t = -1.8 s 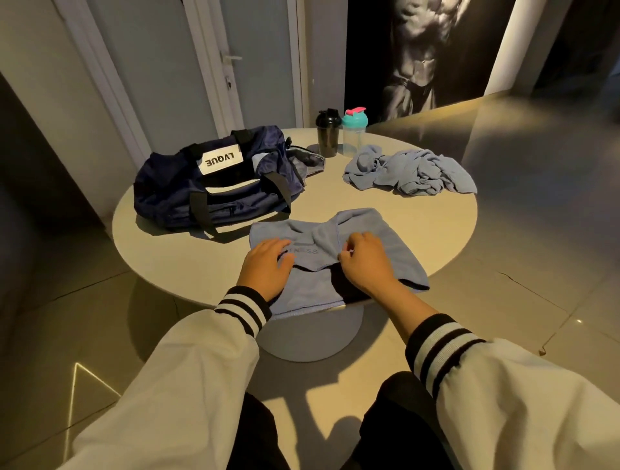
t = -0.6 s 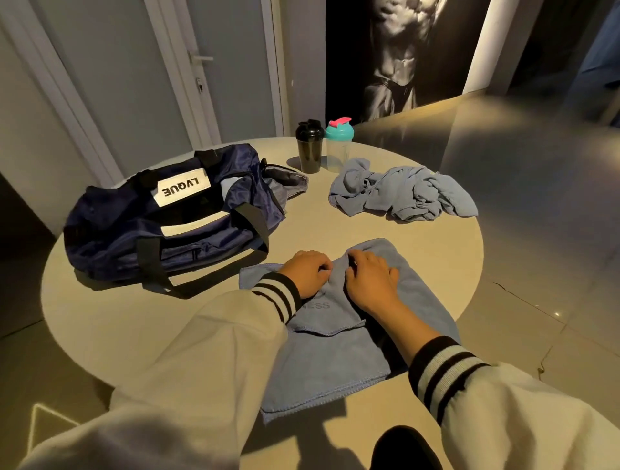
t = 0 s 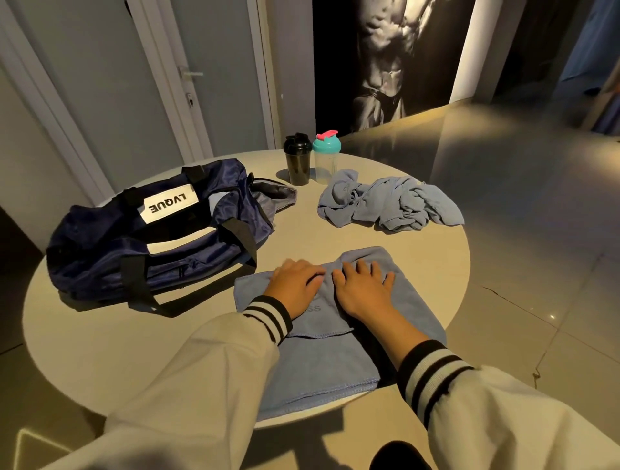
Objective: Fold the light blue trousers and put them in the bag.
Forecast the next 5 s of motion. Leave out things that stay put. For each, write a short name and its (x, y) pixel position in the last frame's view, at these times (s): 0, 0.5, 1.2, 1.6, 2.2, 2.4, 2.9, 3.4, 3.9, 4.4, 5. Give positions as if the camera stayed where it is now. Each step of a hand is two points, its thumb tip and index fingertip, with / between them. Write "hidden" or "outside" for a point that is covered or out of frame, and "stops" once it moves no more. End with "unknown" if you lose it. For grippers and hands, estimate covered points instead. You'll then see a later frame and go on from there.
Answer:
left hand: (319, 273)/(322, 267) (278, 304)/(278, 289) (245, 318)/(248, 297) (251, 324)/(248, 300) (243, 334)/(241, 310) (239, 327)/(239, 307) (217, 312)/(225, 295) (231, 322)/(234, 299) (233, 310)/(237, 286) (238, 339)/(247, 327) (240, 355)/(248, 335)
right hand: (338, 271)/(344, 264) (307, 262)/(310, 259) (290, 306)/(296, 279) (283, 321)/(284, 295) (247, 303)/(239, 286) (241, 312)/(243, 309) (244, 313)/(232, 308) (253, 332)/(253, 318) (245, 334)/(249, 306) (257, 337)/(257, 333) (265, 349)/(258, 354)

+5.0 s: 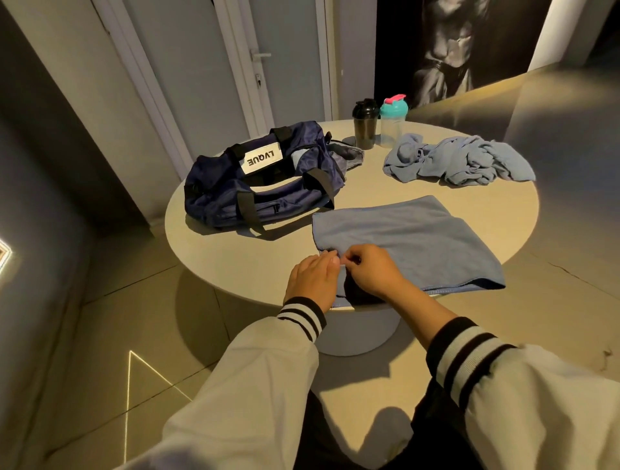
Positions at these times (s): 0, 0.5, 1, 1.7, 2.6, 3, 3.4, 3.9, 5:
light blue folded cloth (trousers): (401, 250) (394, 251) (391, 251) (384, 250) (378, 254) (382, 256) (377, 250) (378, 254) (388, 247)
left hand: (330, 260)/(332, 251) (316, 265)/(320, 245) (324, 273)/(323, 254) (329, 282)/(330, 264) (415, 294)/(416, 283) (419, 299)/(418, 296) (424, 253)/(419, 234) (433, 236)/(429, 219) (386, 221)/(376, 206)
right hand: (348, 259)/(341, 264) (346, 287)/(342, 270) (350, 289)/(340, 284) (365, 293)/(357, 288) (436, 293)/(429, 281) (458, 290)/(447, 288) (442, 258)/(437, 248) (436, 223)/(430, 222) (414, 221)/(408, 210)

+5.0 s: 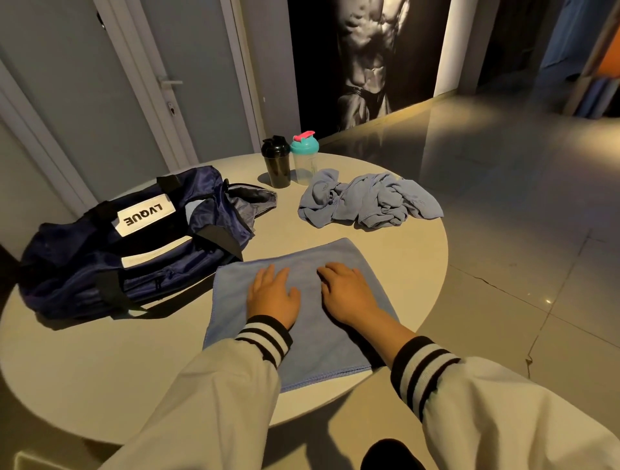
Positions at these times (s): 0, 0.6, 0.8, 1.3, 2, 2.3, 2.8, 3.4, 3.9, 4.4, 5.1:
light blue folded cloth (trousers): (300, 315) (311, 316) (310, 313) (307, 313) (304, 314) (304, 318) (300, 323) (264, 315) (248, 331) (247, 336) (260, 332)
left hand: (294, 285)/(284, 265) (251, 292)/(248, 279) (235, 287)/(230, 262) (251, 291)/(249, 273) (247, 315)/(244, 298) (302, 348)/(294, 318) (349, 370)/(351, 345) (214, 347)/(222, 324) (233, 384)/(226, 355) (224, 389)/(235, 367) (250, 319)/(245, 293)
right hand: (326, 281)/(320, 267) (285, 287)/(281, 269) (288, 284)/(287, 270) (266, 296)/(272, 269) (291, 321)/(288, 308) (343, 335)/(337, 324) (389, 340)/(380, 329) (248, 356)/(220, 340) (267, 380)/(257, 367) (264, 392)/(259, 366) (271, 331)/(266, 299)

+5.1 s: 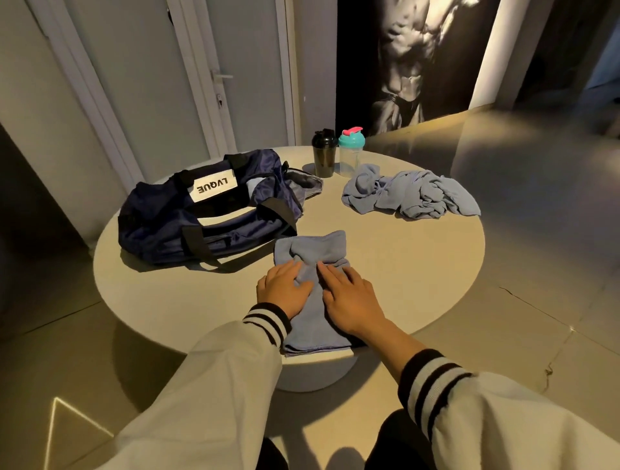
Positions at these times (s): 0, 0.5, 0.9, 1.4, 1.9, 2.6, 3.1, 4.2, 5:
light blue folded cloth (trousers): (314, 291) (320, 302) (322, 305) (327, 312) (323, 310) stops
left hand: (306, 279)/(301, 258) (298, 283)/(299, 261) (295, 281)/(290, 258) (335, 263)/(339, 267) (321, 252)/(324, 238) (297, 266)/(289, 242) (295, 266)/(285, 243) (295, 267)/(288, 241) (295, 265)/(294, 249)
right hand: (326, 288)/(321, 263) (332, 302)/(326, 281) (333, 282)/(332, 272) (351, 281)/(344, 280) (336, 280)/(339, 259) (329, 264)/(333, 252) (321, 259)/(327, 246) (321, 256)/(329, 245) (314, 264)/(318, 251)

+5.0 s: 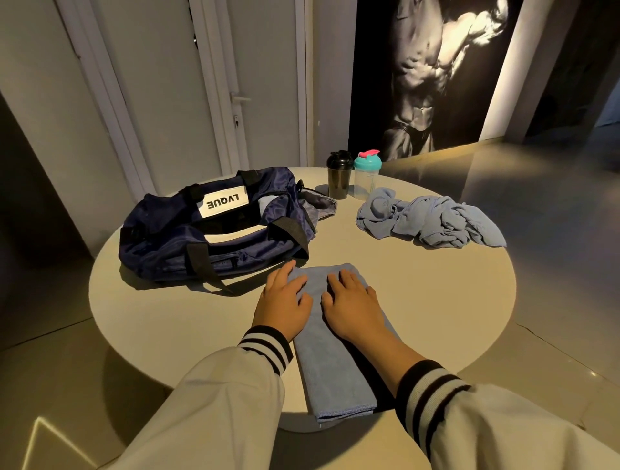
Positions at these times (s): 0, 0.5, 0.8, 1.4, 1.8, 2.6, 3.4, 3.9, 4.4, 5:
light blue folded cloth (trousers): (335, 339) (333, 334) (337, 336) (345, 335) (335, 329) (326, 301) (323, 302) (324, 302) (326, 310) (320, 321)
left hand: (305, 291)/(306, 274) (322, 330)/(327, 310) (320, 334)/(322, 320) (332, 378)/(336, 365) (308, 304)/(303, 296) (316, 315)/(312, 286) (300, 308)/(304, 289) (310, 310)/(300, 289) (316, 316)/(314, 302) (308, 302)/(283, 285)
right hand: (326, 291)/(331, 277) (343, 321)/(343, 301) (365, 349)/(363, 337) (379, 375)/(376, 342) (372, 338)/(362, 311) (356, 308)/(344, 302) (338, 318)/(336, 312) (335, 328)/(338, 306) (335, 323)/(343, 307) (343, 315)/(356, 292)

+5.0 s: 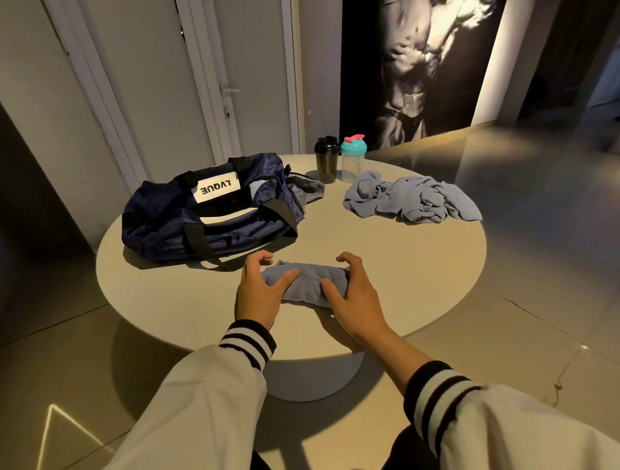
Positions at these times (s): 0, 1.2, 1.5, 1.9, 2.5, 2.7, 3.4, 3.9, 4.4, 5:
light blue folded cloth (trousers): (305, 284) (305, 283) (306, 284) (307, 282) (278, 254) (256, 219) (219, 180) (231, 194) (244, 187) (244, 195)
left hand: (295, 268)/(272, 254) (278, 270)/(285, 259) (282, 275)/(284, 263) (301, 272)/(283, 257) (284, 255)/(280, 233) (265, 215)/(261, 199) (221, 174)/(228, 168) (232, 184)/(239, 183) (241, 187)/(244, 176) (245, 200)/(240, 188)
right hand: (325, 277)/(336, 257) (320, 283)/(323, 265) (326, 281)/(327, 273) (324, 280)/(320, 271) (295, 249)/(291, 244) (272, 219)/(267, 214) (245, 159)/(244, 162) (255, 190)/(253, 190) (259, 185)/(262, 185) (268, 188)/(266, 181)

